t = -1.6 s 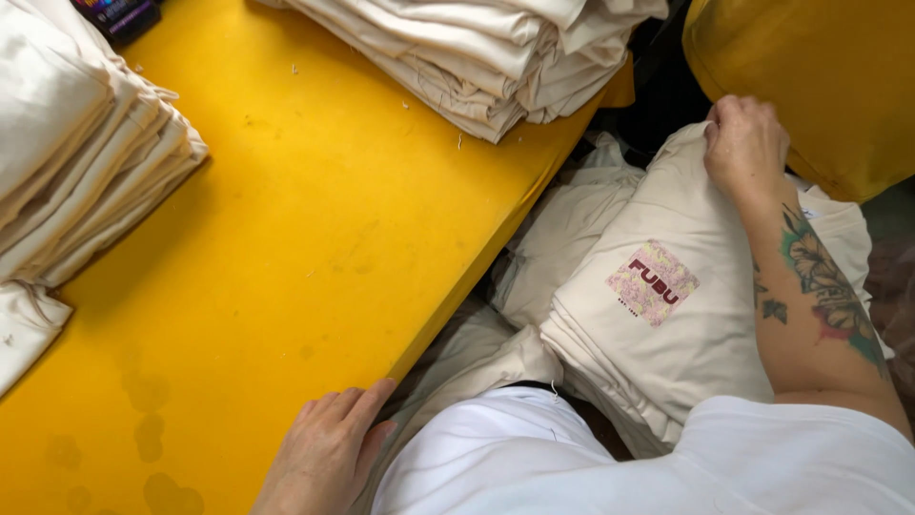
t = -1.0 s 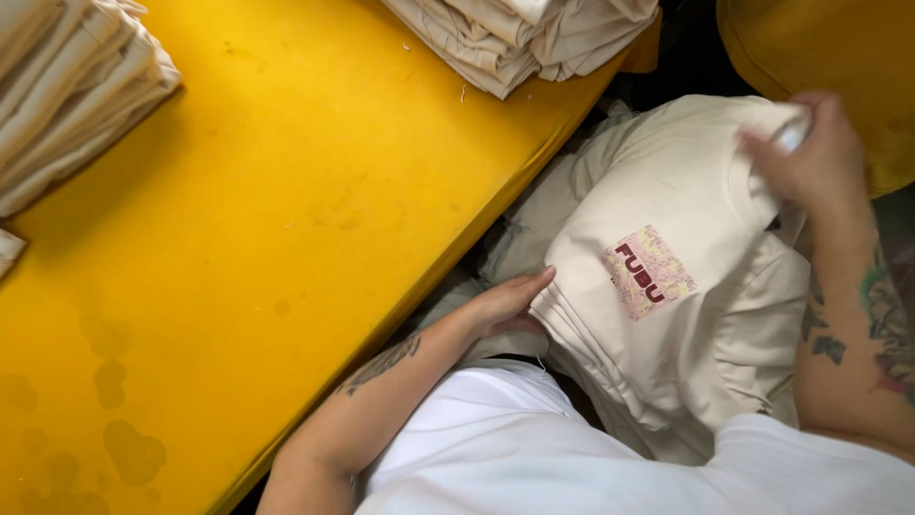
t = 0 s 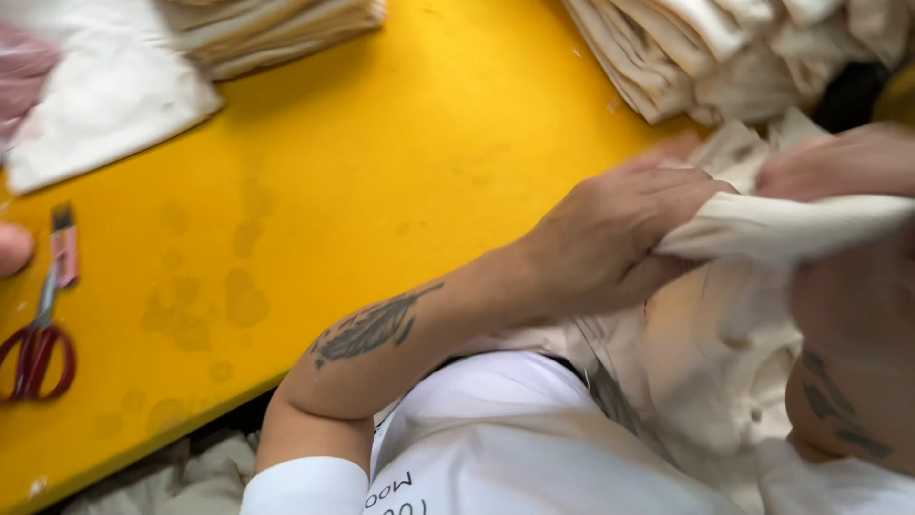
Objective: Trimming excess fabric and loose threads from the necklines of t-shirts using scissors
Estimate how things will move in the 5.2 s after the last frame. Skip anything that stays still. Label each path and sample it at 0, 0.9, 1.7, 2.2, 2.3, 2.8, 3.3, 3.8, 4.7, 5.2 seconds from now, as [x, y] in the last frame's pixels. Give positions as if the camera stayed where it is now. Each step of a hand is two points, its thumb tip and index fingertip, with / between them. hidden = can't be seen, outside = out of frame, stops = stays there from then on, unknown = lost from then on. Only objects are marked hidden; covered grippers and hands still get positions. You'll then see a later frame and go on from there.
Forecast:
cream FUBU t-shirt: [729, 293] [349, 126] [335, 128] [344, 124] [344, 125] [323, 113] [315, 105] [318, 109] [332, 112] [328, 105]
red-handled scissors: [40, 326] [40, 326] [40, 326] [40, 326] [40, 326] [40, 326] [40, 326] [24, 322] [210, 170] [283, 156]
left hand: [702, 242]/[728, 186] [39, 138]/[45, 128] [165, 240]/[176, 211] [208, 222]/[213, 212] [244, 224]/[242, 212] [129, 266]/[117, 254] [129, 255]/[118, 235] [69, 325]/[44, 320] [231, 220]/[212, 178] [288, 203]/[282, 156]
right hand: [820, 187]/[781, 199] [480, 33]/outside [542, 183]/[542, 143] [554, 147]/[564, 137] [553, 141]/[563, 133] [558, 59]/[572, 45] [549, 38]/[544, 41] [458, 107]/[450, 103] [373, 131]/[380, 124] [371, 128]/[379, 122]

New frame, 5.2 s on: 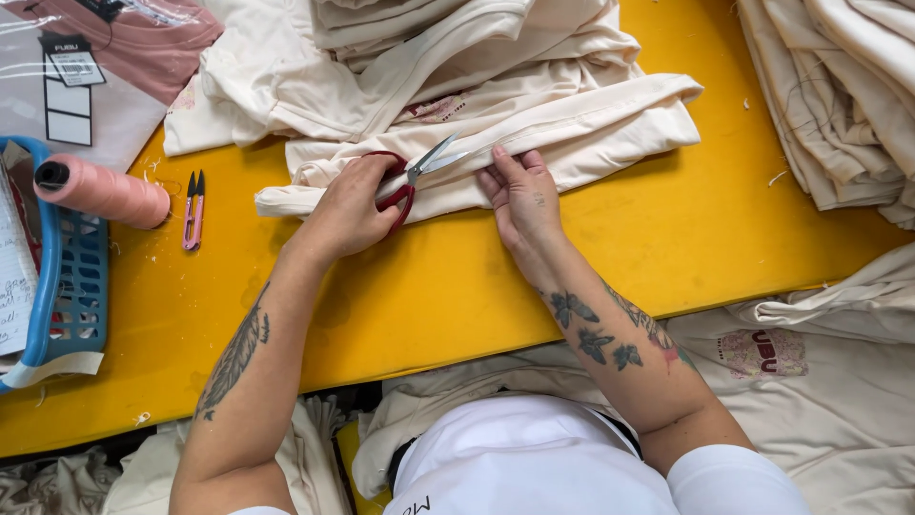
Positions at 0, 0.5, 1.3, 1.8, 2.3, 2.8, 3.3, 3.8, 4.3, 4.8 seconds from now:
cream FUBU t-shirt: [457, 114] [458, 112] [461, 109] [462, 106] [463, 103] [462, 103] [467, 99] [470, 98] [470, 95] [472, 88]
red-handled scissors: [406, 176] [438, 159] [442, 155] [440, 155] [452, 144] [450, 146] [463, 132] [463, 132] [475, 127] [477, 118]
left hand: [396, 211]/[401, 162] [419, 193]/[429, 140] [414, 185]/[429, 143] [412, 183]/[426, 141] [423, 173]/[439, 132] [423, 173]/[438, 135] [431, 163]/[450, 120] [432, 161]/[451, 115] [443, 155]/[458, 119] [440, 149]/[465, 107]
right hand: [496, 147]/[505, 140] [493, 146]/[505, 135] [492, 150]/[503, 137] [513, 132]/[522, 121] [502, 138]/[515, 124] [528, 123]/[538, 110] [517, 129]/[529, 114] [536, 113]/[548, 100] [523, 121]/[538, 104] [548, 112]/[560, 89]

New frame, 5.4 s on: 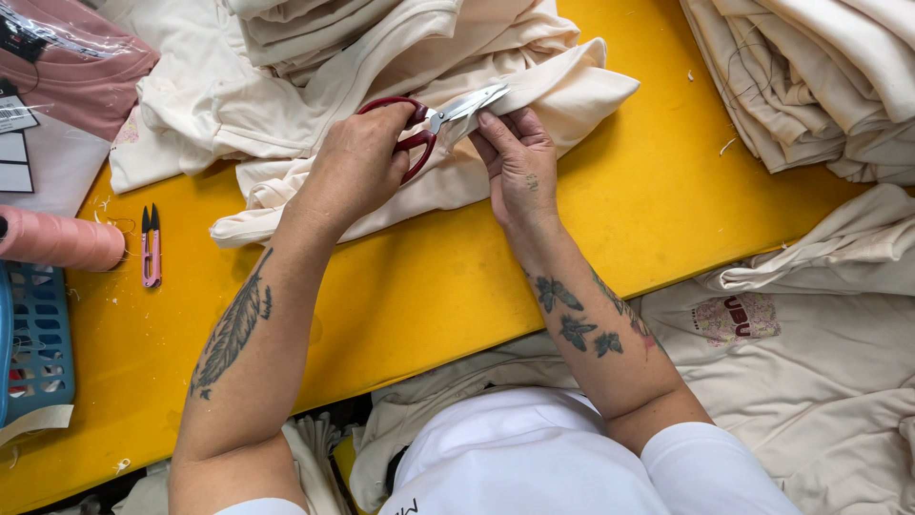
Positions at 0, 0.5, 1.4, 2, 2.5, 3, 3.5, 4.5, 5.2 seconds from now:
cream FUBU t-shirt: [417, 93] [421, 91] [427, 88] [430, 85] [440, 99] [409, 119] [395, 127] [378, 158] [374, 165]
red-handled scissors: [430, 122] [429, 120] [446, 110] [447, 113] [409, 105] [305, 206] [201, 220] [366, 307] [336, 309]
left hand: [398, 152]/[416, 117] [396, 155]/[414, 108] [409, 145]/[428, 93] [412, 144]/[434, 108] [403, 145]/[414, 113] [304, 224]/[291, 198] [203, 240]/[186, 223] [376, 319]/[357, 301] [352, 324]/[330, 307]
right hand: [483, 117]/[492, 92] [499, 106]/[511, 82] [507, 105]/[524, 73] [501, 106]/[516, 77] [507, 104]/[525, 73] [559, 90]/[557, 76] [556, 145]/[554, 111] [448, 234]/[430, 233] [469, 179]/[462, 156]

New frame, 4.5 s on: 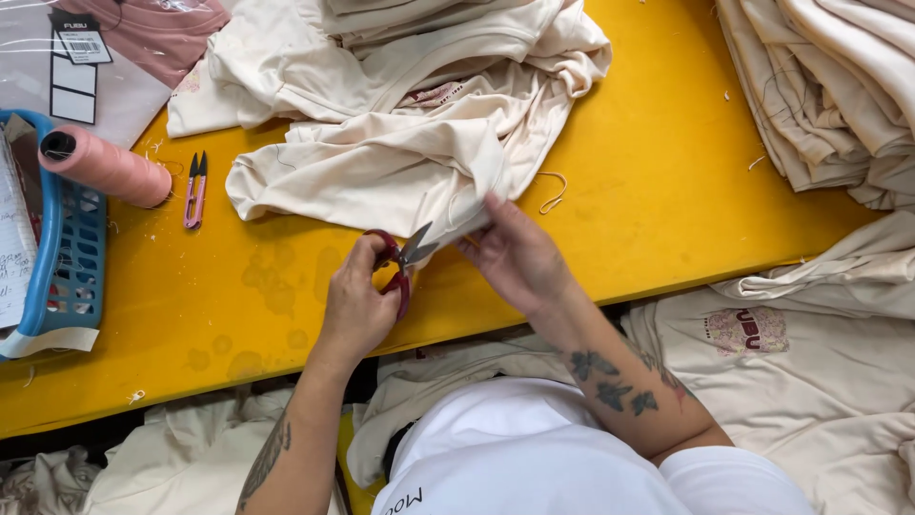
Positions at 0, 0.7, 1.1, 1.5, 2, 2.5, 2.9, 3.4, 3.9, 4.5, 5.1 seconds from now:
red-handled scissors: [399, 262] [368, 261] [386, 270] [373, 262] [390, 253] [392, 253] [394, 249] [395, 247] [390, 249] [391, 248] [395, 240]
left hand: [406, 276]/[392, 254] [382, 278]/[364, 259] [395, 294]/[384, 264] [363, 298]/[360, 249] [373, 289]/[376, 240] [373, 290]/[375, 244] [373, 283]/[376, 238] [377, 283]/[380, 237] [370, 287]/[373, 241] [368, 286]/[374, 241] [374, 278]/[376, 231]
right hand: [492, 194]/[475, 192] [516, 149]/[507, 133] [447, 225]/[454, 203] [437, 227]/[444, 209] [436, 234]/[448, 210] [436, 228]/[447, 207] [436, 229]/[445, 208] [434, 229]/[443, 209] [433, 228]/[442, 213] [430, 230]/[439, 213] [446, 216]/[453, 201]

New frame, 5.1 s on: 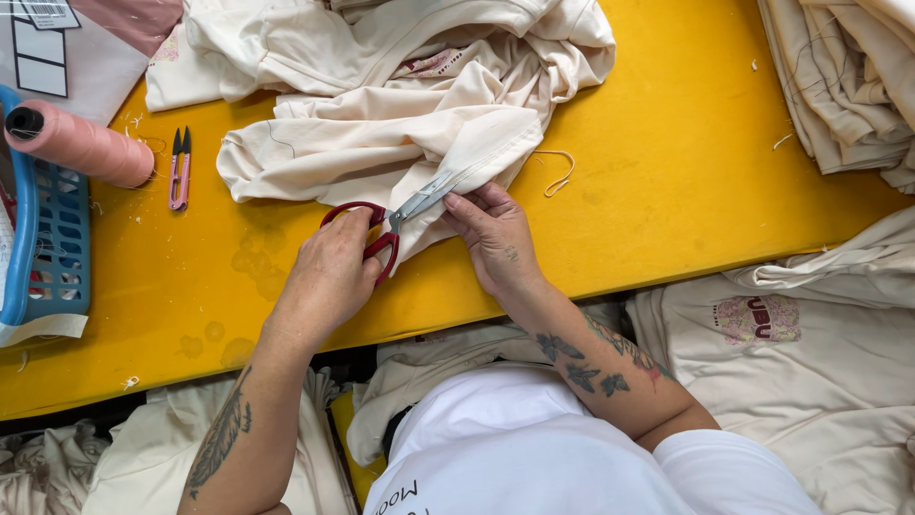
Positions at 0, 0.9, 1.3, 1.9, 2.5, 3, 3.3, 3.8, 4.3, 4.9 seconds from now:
cream FUBU t-shirt: [432, 100] [433, 102] [433, 100] [437, 101] [432, 108] [427, 122] [465, 121] [442, 133] [453, 141] [496, 148]
red-handled scissors: [390, 223] [397, 219] [397, 219] [406, 211] [207, 231] [169, 245] stops
left hand: [369, 262]/[371, 212] [371, 260]/[379, 213] [372, 256]/[378, 213] [379, 252]/[387, 206] [210, 255]/[191, 241] [263, 175]/[216, 117] [308, 241]/[322, 235] [321, 254]/[320, 249] [318, 256]/[322, 249] [455, 124]/[442, 68]
right hand: [445, 197]/[452, 181] [445, 200]/[452, 182] [461, 181]/[467, 164] [450, 192]/[457, 175] [453, 293]/[443, 279] [617, 272]/[584, 276] unknown

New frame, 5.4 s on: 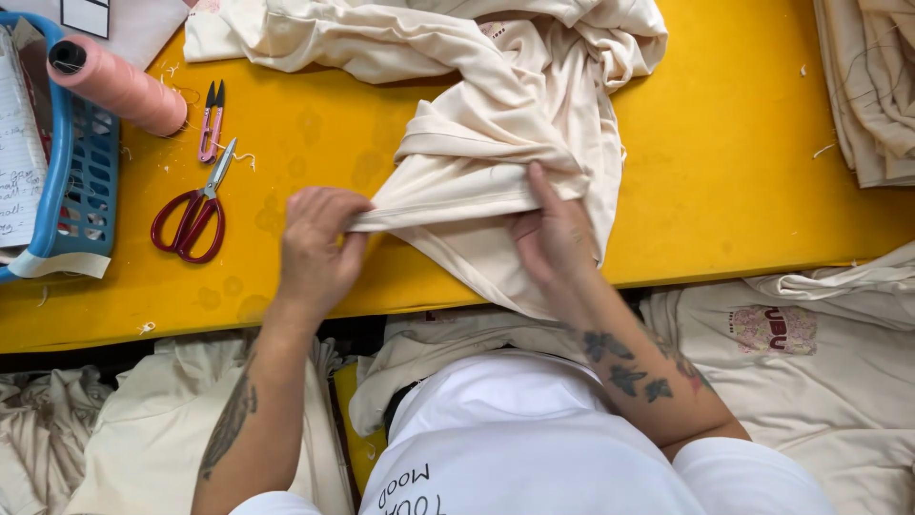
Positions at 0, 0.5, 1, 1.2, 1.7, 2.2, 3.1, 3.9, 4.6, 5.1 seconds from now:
red-handled scissors: [204, 199] [204, 199] [211, 193] [215, 199] [433, 206] [454, 199] [459, 200] [464, 199] stops
left hand: [367, 222]/[370, 212] [304, 238]/[317, 221] [214, 212]/[179, 201] [222, 215]/[203, 219] [411, 240]/[417, 185] [428, 230]/[437, 176] [431, 227]/[444, 179] [437, 228]/[448, 179] stops
right hand: [534, 162]/[534, 146] [605, 92]/[565, 82] [516, 175]/[524, 145] [507, 182]/[511, 160] [503, 186]/[513, 167] [505, 194]/[511, 179] [510, 195]/[513, 182] [533, 180]/[539, 164] [535, 176]/[540, 158] [524, 184]/[536, 169]

